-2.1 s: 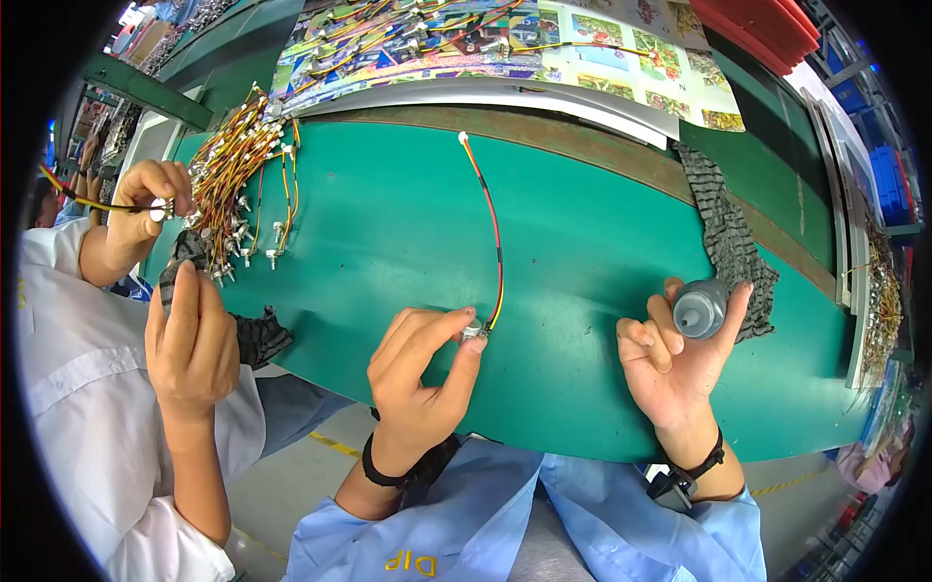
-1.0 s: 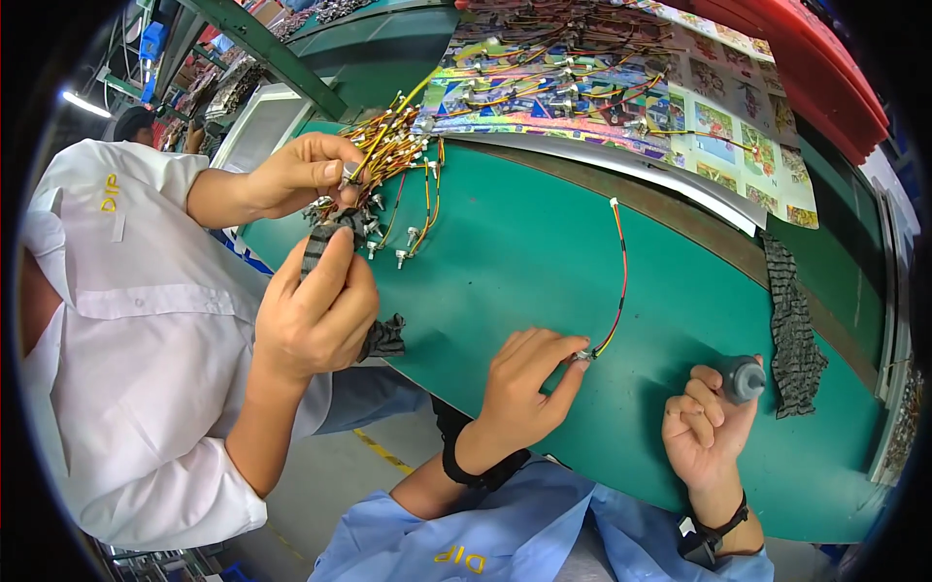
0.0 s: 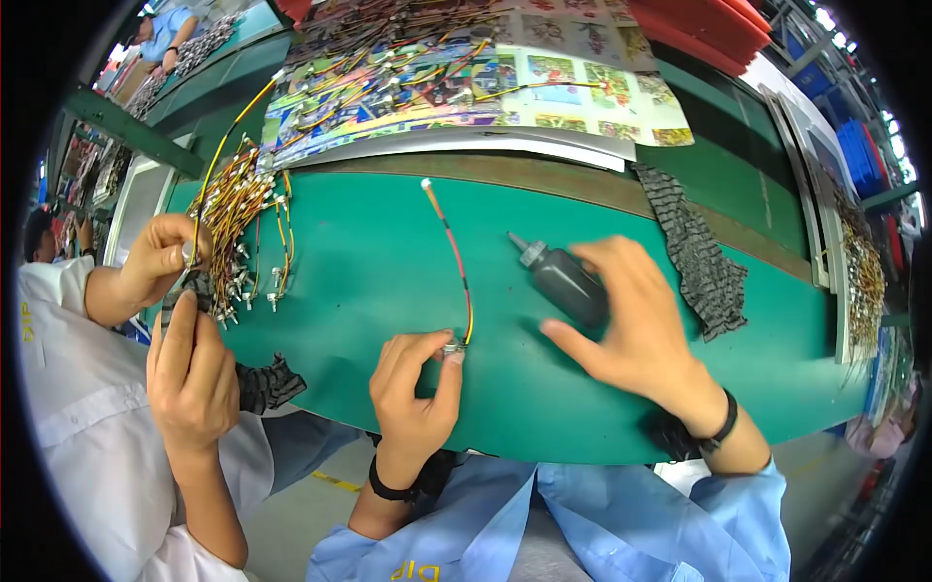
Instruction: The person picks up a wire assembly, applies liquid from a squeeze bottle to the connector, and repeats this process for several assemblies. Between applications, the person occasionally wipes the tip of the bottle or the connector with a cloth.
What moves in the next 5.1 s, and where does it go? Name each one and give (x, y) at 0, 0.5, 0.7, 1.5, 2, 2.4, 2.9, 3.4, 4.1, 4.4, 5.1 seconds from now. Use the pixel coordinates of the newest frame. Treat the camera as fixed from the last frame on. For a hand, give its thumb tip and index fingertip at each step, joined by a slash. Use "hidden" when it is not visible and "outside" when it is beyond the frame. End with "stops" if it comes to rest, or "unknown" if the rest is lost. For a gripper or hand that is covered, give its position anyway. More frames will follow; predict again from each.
grey squeeze bottle: (566, 284) (600, 282) (592, 291) (592, 291) (592, 291) (592, 291) (592, 291) (592, 291) (602, 299) (593, 296) (529, 405)
dark grey striped cloth: (698, 255) (698, 255) (698, 255) (636, 271) (614, 276) (619, 314) (632, 318) (654, 250) (699, 281) stops
wire assembly with potentiometer: (460, 265) (457, 268) (451, 269) (457, 268) (458, 270) (457, 269) (457, 269) (458, 270) (466, 261) (439, 235) (174, 132)
left hand: (455, 355)/(450, 339) (447, 353)/(443, 336) (444, 351)/(440, 334) (449, 356)/(444, 337) (449, 355)/(443, 339) (450, 355)/(443, 338) (448, 356)/(443, 340) (450, 357)/(445, 338) (451, 352)/(447, 330) (432, 351)/(410, 318) (552, 443)/(528, 366)
right hand: (560, 310)/(591, 274) (569, 310)/(589, 249) (634, 315)/(657, 262) (673, 291)/(691, 301) (627, 284)/(622, 263) (618, 279)/(616, 258) (617, 273)/(619, 264) (673, 240)/(675, 233) (599, 328)/(616, 280) (582, 327)/(596, 279) (527, 438)/(541, 368)

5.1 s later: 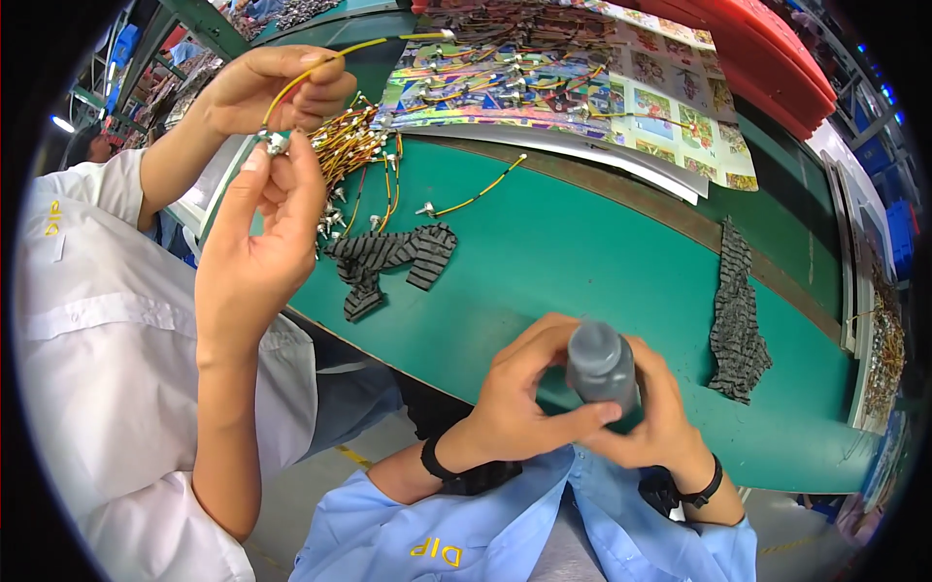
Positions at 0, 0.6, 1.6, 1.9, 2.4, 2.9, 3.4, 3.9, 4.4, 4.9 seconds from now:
grey squeeze bottle: (603, 372) (687, 441) (705, 376) (703, 378) (735, 345) (734, 352) (733, 352) (731, 361) (714, 364) (710, 360)
wire assembly with potentiometer: hidden hidden hidden hidden hidden hidden (545, 249) (634, 260) (619, 266) (619, 258)
left hand: (613, 413)/(609, 338) (657, 455)/(672, 403) (375, 234)/(367, 217) (366, 240)/(360, 227) (336, 232)/(329, 208) (310, 252)/(299, 238) (509, 335)/(504, 312) (612, 364)/(614, 337) (608, 378)/(610, 351) (608, 389)/(610, 358)
right hand: (583, 414)/(615, 346) (674, 447)/(700, 385) (653, 432)/(720, 344) (652, 433)/(718, 342) (725, 383)/(727, 309) (740, 377)/(717, 320) (749, 372)/(708, 324) (741, 414)/(714, 342) (717, 423)/(702, 344) (716, 421)/(702, 348)

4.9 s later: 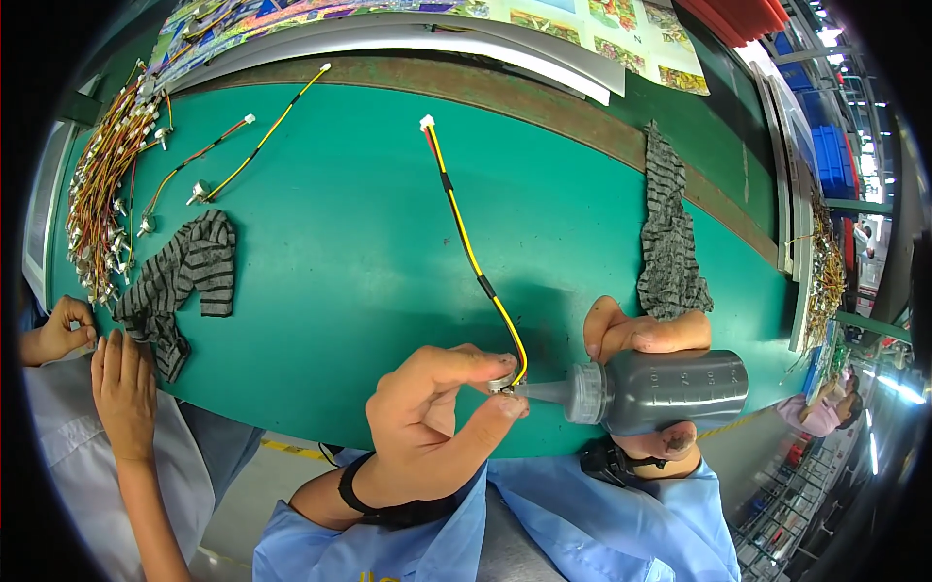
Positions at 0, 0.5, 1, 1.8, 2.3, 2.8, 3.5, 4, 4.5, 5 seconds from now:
grey squeeze bottle: (664, 391) (661, 392) (663, 389) (666, 381) (691, 272) (687, 278) (667, 270) (664, 272) (659, 279) (619, 302)
wire assembly with potentiometer: (472, 262) (468, 258) (469, 262) (461, 260) (494, 249) (325, 190) (59, 255) stops
left hand: (499, 407)/(493, 370) (506, 404)/(497, 368) (492, 403)/(485, 368) (492, 403)/(479, 370) (476, 389)/(488, 347) (326, 369)/(343, 288) (181, 309)/(194, 306) (181, 300)/(191, 306) (174, 342)/(169, 314) (151, 361)/(156, 337)
right hand: (670, 462)/(644, 349) (663, 458)/(637, 352) (659, 464)/(637, 343) (656, 459)/(643, 331) (750, 288)/(677, 234) (735, 273)/(665, 242) (717, 257)/(645, 233) (709, 258)/(641, 235) (714, 272)/(640, 239) (695, 301)/(590, 253)

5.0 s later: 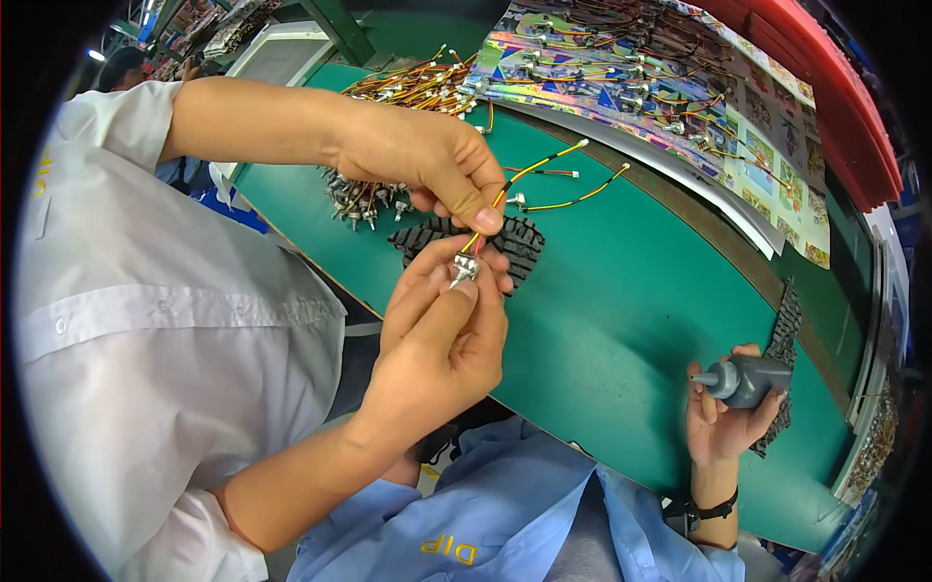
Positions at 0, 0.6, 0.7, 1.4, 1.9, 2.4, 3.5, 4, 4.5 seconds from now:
grey squeeze bottle: (747, 381) (740, 378) (739, 380) (761, 428) (756, 428) (757, 427) (776, 396) (772, 389) (771, 382)
wire assembly with potentiometer: (504, 186) (533, 209) (543, 212) (705, 327) (696, 326) (691, 327) (674, 292) (522, 194) (522, 194)
left hand: (472, 291)/(482, 278) (485, 334)/(498, 312) (512, 337)/(528, 311) (654, 404)/(676, 379) (651, 411)/(674, 383) (652, 410)/(675, 381) (640, 379)/(665, 342) (569, 300)/(592, 261) (427, 202)/(425, 185)
right hand: (785, 389)/(740, 349) (777, 385)/(731, 348) (777, 388)/(733, 350) (750, 483)/(758, 394) (743, 478)/(754, 395) (746, 478)/(752, 399) (816, 409)/(778, 363) (806, 397)/(771, 359) (803, 386)/(769, 355)

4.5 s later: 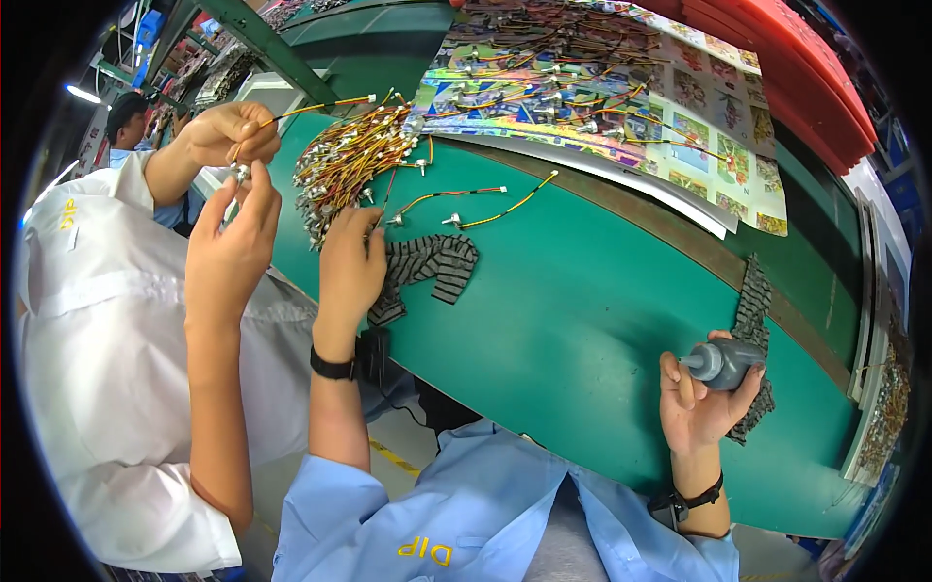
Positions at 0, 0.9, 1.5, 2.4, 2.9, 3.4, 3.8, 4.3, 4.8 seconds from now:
grey squeeze bottle: (725, 362) (706, 383) (683, 405) (338, 247) (388, 158) (442, 108) (473, 126) (558, 218) hidden
wire assembly with potentiometer: (447, 194) (434, 189) (661, 352) (655, 335) (662, 334) (664, 340) (662, 341) (640, 330) hidden
left hand: (381, 232)/(378, 217) (404, 240)/(385, 238) (614, 395)/(605, 387) (621, 404)/(629, 385) (624, 405)/(631, 383) (626, 410)/(631, 385) (624, 409)/(631, 383) (618, 406)/(627, 384) (563, 389)/(574, 371)
right hand: (765, 363)/(718, 334) (759, 363)/(711, 333) (741, 403)/(695, 351) (753, 403)/(702, 363) (758, 369)/(709, 344) (765, 345)/(714, 335) (757, 344)/(711, 334) (751, 355)/(701, 325) (709, 363)/(667, 333)

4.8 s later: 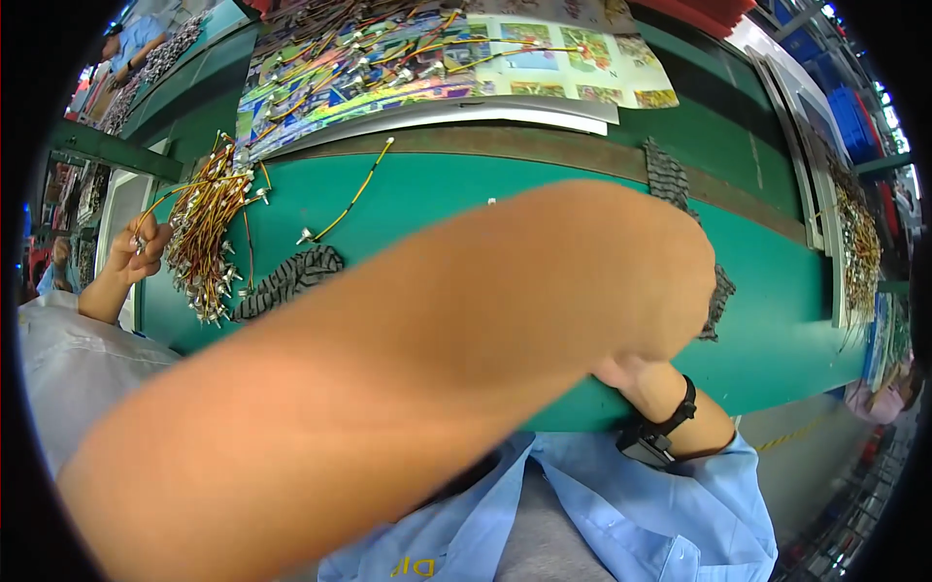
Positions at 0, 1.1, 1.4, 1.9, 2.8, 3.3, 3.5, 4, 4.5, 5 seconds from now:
wire assembly with potentiometer: hidden (518, 274) (515, 275) (535, 279) (549, 284) (554, 273) (553, 280) (556, 287) (559, 293) (560, 296)
left hand: (489, 360)/(494, 337) (513, 357)/(509, 325) (516, 362)/(516, 333) (527, 360)/(528, 330) (538, 363)/(541, 332) (540, 357)/(540, 329) (540, 361)/(539, 335) (544, 366)/(541, 345) stops
right hand: (639, 272)/(578, 257) (524, 339)/(524, 339) (524, 344)/(525, 343) (542, 335)/(550, 330) (553, 347)/(558, 343) (551, 349)/(555, 345) (552, 353)/(556, 351) (552, 349)/(556, 350) (570, 347)/(605, 352) (616, 299)/(612, 326)

